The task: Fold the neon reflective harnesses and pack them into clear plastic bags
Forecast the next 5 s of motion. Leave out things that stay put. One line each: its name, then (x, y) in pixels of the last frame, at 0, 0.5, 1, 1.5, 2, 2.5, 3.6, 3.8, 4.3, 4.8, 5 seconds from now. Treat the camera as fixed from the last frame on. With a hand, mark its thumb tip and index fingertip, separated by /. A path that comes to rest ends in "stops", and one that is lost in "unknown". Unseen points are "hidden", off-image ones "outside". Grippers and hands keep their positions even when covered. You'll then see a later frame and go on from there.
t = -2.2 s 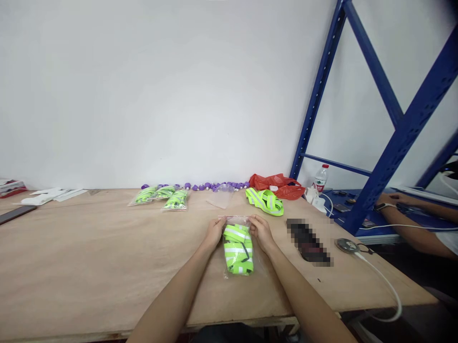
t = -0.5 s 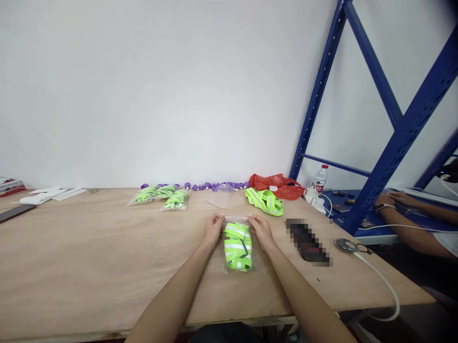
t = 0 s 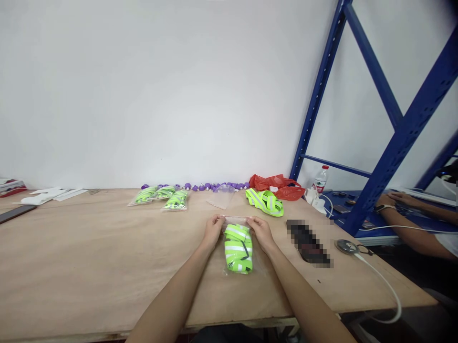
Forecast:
left hand: (227, 216)/(225, 222) (229, 217)/(232, 224) (230, 218)/(232, 226) (232, 218)/(233, 228) (231, 219)/(231, 228) (234, 220)/(233, 229) (235, 221)/(233, 228) stops
right hand: (246, 218)/(247, 224) (246, 219)/(249, 225) (245, 219)/(247, 225) (247, 219)/(249, 227) (244, 221)/(244, 226) (245, 222)/(249, 227) (243, 223)/(247, 228) (242, 224)/(245, 228) (241, 223)/(241, 228) stops

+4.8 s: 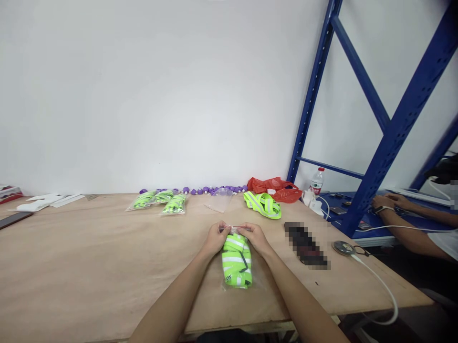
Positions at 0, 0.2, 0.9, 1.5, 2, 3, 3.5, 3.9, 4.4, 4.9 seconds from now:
neon harness in clear plastic bag: (237, 259) (236, 260) (237, 260) (237, 261) (237, 262) (237, 263) (237, 264) (237, 264) (238, 243) (233, 229)
left hand: (233, 227)/(229, 232) (233, 227)/(231, 232) (233, 227)/(232, 232) (233, 229)/(232, 232) (234, 230)/(233, 233) (234, 230)/(233, 234) (235, 231)/(234, 235) (237, 232)/(235, 235) (239, 232)/(232, 219) (230, 224)/(223, 209)
right hand: (236, 229)/(236, 230) (237, 230)/(238, 232) (237, 230)/(239, 232) (236, 229)/(237, 232) (235, 231)/(236, 234) (235, 231)/(235, 235) (234, 233)/(235, 235) (234, 232)/(237, 237) (247, 219)/(248, 223) (258, 213)/(253, 214)

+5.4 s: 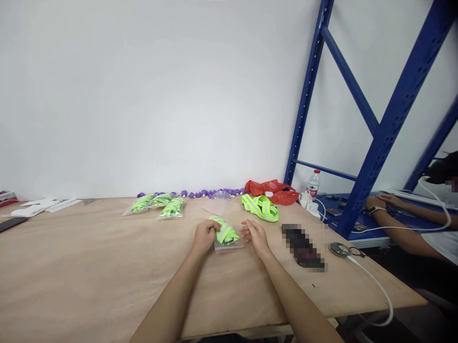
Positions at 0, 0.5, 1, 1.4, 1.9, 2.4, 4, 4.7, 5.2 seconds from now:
neon harness in clear plastic bag: (226, 233) (220, 232) (199, 223) (200, 223) (194, 210) (193, 205) stops
neon reflective harness with black buckles: (260, 208) (260, 208) (260, 208) (260, 208) (259, 208) (256, 214) (230, 227) (217, 234) (224, 229)
left hand: (211, 231)/(220, 230) (238, 248)/(236, 236) (210, 234)/(210, 217) (212, 236)/(205, 240) (201, 224)/(200, 220) (199, 222)/(201, 216) unknown
right hand: (246, 220)/(242, 224) (238, 227)/(238, 232) (248, 221)/(247, 220) (256, 218)/(259, 210) (252, 218)/(263, 209) (257, 226)/(261, 224) (262, 222)/(265, 217) (228, 233)/(235, 216) (245, 222)/(245, 220)

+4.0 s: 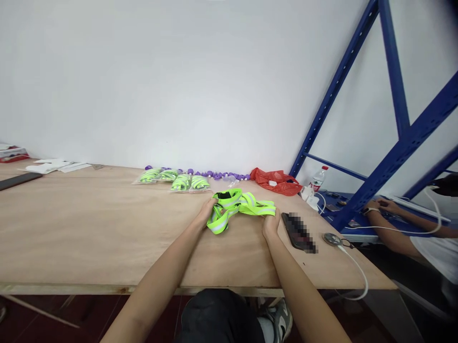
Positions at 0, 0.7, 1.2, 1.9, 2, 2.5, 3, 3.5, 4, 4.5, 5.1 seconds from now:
neon reflective harness with black buckles: (236, 207) (226, 211) (234, 207) (229, 213) (228, 212) (230, 211) (231, 208) (227, 212) (228, 216) stops
right hand: (266, 206)/(269, 203) (234, 212)/(242, 198) (251, 204)/(250, 202) (235, 217)/(237, 207) (238, 215)/(238, 210) (260, 203)/(258, 203) (272, 201)/(256, 202) (239, 216)/(242, 201) (232, 220)/(233, 206) (233, 217)/(237, 204) (243, 213)/(242, 206)

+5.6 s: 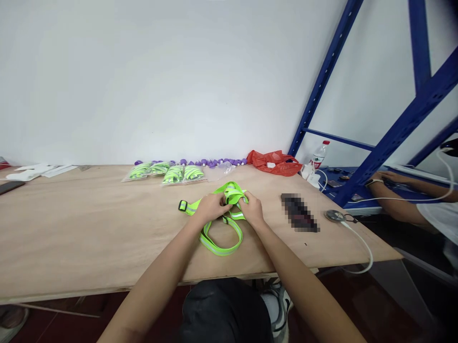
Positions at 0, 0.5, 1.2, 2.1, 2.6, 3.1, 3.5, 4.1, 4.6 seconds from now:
left hand: (231, 205)/(225, 205) (227, 194)/(228, 191) (219, 199)/(219, 186) (224, 192)/(225, 188) (224, 203)/(221, 185) (222, 194)/(217, 181) (226, 196)/(225, 187) (232, 203)/(231, 189) unknown
right hand: (240, 198)/(239, 201) (225, 207)/(227, 200) (232, 201)/(231, 197) (239, 195)/(240, 194) (246, 188)/(244, 191) (245, 190)/(239, 201) (241, 195)/(242, 194) (238, 204)/(238, 199) (243, 193)/(246, 194)

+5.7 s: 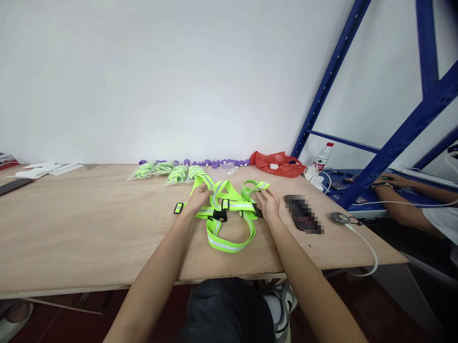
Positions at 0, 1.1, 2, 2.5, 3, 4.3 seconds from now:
left hand: (216, 190)/(216, 185) (218, 186)/(217, 176) (218, 211)/(226, 185) (221, 208)/(231, 192) (210, 191)/(201, 169) (226, 203)/(229, 195)
right hand: (261, 190)/(263, 189) (244, 194)/(243, 192) (268, 188)/(269, 187) (247, 195)/(251, 201) (250, 194)/(251, 197) (248, 194)/(245, 188)

